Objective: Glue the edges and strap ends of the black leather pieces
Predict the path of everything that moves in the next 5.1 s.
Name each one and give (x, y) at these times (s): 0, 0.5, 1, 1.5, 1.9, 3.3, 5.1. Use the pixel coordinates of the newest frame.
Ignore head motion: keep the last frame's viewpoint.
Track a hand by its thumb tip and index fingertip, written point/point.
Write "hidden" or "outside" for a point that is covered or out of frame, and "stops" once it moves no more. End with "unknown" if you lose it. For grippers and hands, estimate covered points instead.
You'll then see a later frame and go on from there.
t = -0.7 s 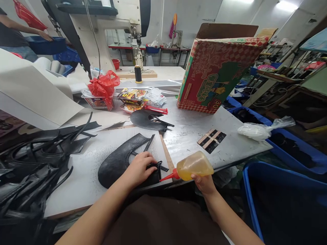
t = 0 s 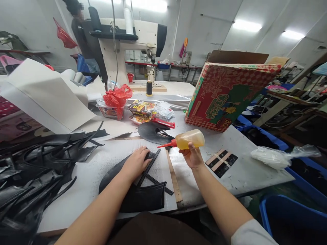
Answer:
yellow glue bottle with red nozzle: (188, 140) (174, 135) (164, 135) (172, 137) (175, 139) (230, 165) (251, 168)
black leather shoe upper with straps: (128, 185) (127, 186) (127, 189) (127, 187) (126, 185) (143, 131) hidden
left hand: (148, 159)/(150, 153) (145, 158)/(146, 160) (145, 159)/(146, 161) (145, 159)/(146, 161) (145, 158)/(146, 160) (134, 123)/(132, 116) unknown
right hand: (188, 142)/(184, 136) (172, 137)/(172, 131) (162, 138)/(164, 132) (169, 141)/(170, 133) (172, 143)/(174, 132) (235, 165)/(225, 159) outside

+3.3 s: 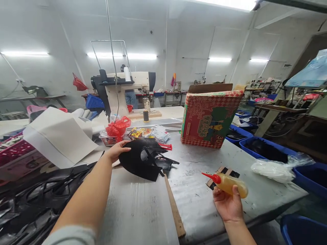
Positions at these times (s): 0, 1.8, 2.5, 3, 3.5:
yellow glue bottle with red nozzle: (230, 185) (253, 187) stops
black leather shoe upper with straps: hidden hidden outside (148, 204) (153, 211)

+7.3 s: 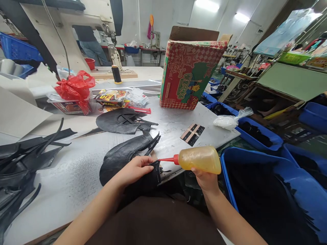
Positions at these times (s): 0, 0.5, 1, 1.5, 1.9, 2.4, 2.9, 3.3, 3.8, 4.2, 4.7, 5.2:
yellow glue bottle with red nozzle: (198, 160) (197, 160) (197, 164) (184, 126) (167, 120) (156, 114) (154, 115) (157, 116) (162, 118) (194, 127) (206, 144) (206, 144)
black leather shoe upper with straps: (123, 160) (123, 159) (121, 157) (121, 166) (121, 164) (122, 163) (123, 164) (123, 164) (124, 164) (121, 165) (123, 168) (119, 167)
left hand: (156, 171)/(159, 168) (157, 170)/(158, 166) (152, 169)/(155, 167) (134, 141)/(130, 136) (132, 140)/(129, 137) (131, 135)/(130, 137) (132, 136)/(131, 137) (133, 135)/(132, 136) (132, 135)/(131, 136) (116, 137)/(114, 131) (104, 167)/(95, 157) (98, 164)/(91, 156)
right hand: (190, 166)/(195, 155) (191, 168)/(195, 155) (196, 171)/(195, 156) (187, 127)/(182, 124) (165, 123)/(164, 119) (151, 118)/(155, 110) (150, 120)/(154, 111) (153, 120)/(154, 111) (160, 123)/(160, 113) (198, 128)/(190, 125) (213, 144)/(200, 139) (213, 143)/(201, 138)

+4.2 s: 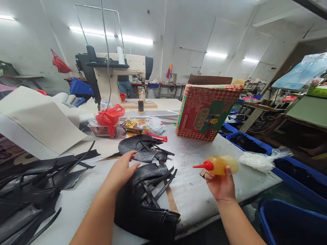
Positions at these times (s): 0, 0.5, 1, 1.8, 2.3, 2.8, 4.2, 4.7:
yellow glue bottle with red nozzle: (221, 165) (238, 189) (239, 189) (233, 186) (235, 186) (244, 207) (227, 208) (232, 208)
black leather shoe upper with straps: (139, 197) (138, 200) (135, 198) (127, 140) (129, 139) stops
left hand: (138, 164)/(136, 156) (121, 195)/(115, 181) (117, 190)/(113, 180) (114, 127)/(112, 127) (161, 230)/(164, 212) (167, 227)/(173, 214) (177, 199)/(175, 198) (168, 202)/(170, 199)
right hand: (226, 167)/(216, 161) (249, 191)/(229, 180) (250, 191)/(230, 180) (242, 186)/(225, 179) (246, 189)/(227, 179) (244, 218)/(238, 198) (222, 215)/(217, 201) (235, 216)/(224, 199)

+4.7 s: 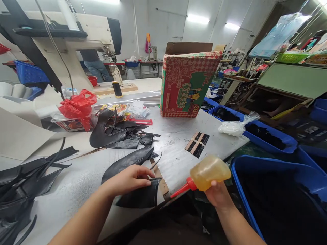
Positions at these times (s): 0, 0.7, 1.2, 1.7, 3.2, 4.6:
yellow glue bottle with red nozzle: (208, 174) (188, 141) (170, 131) (167, 131) (170, 134) (177, 130)
black leather shoe upper with straps: (128, 174) (126, 183) stops
left hand: (152, 184)/(155, 180) (148, 159)/(147, 154) (147, 158)/(149, 159) stops
right hand: (211, 180)/(202, 167) (189, 141)/(184, 137) (168, 132)/(169, 131) (165, 132)/(166, 131) (169, 135)/(168, 133) (176, 131)/(175, 131)

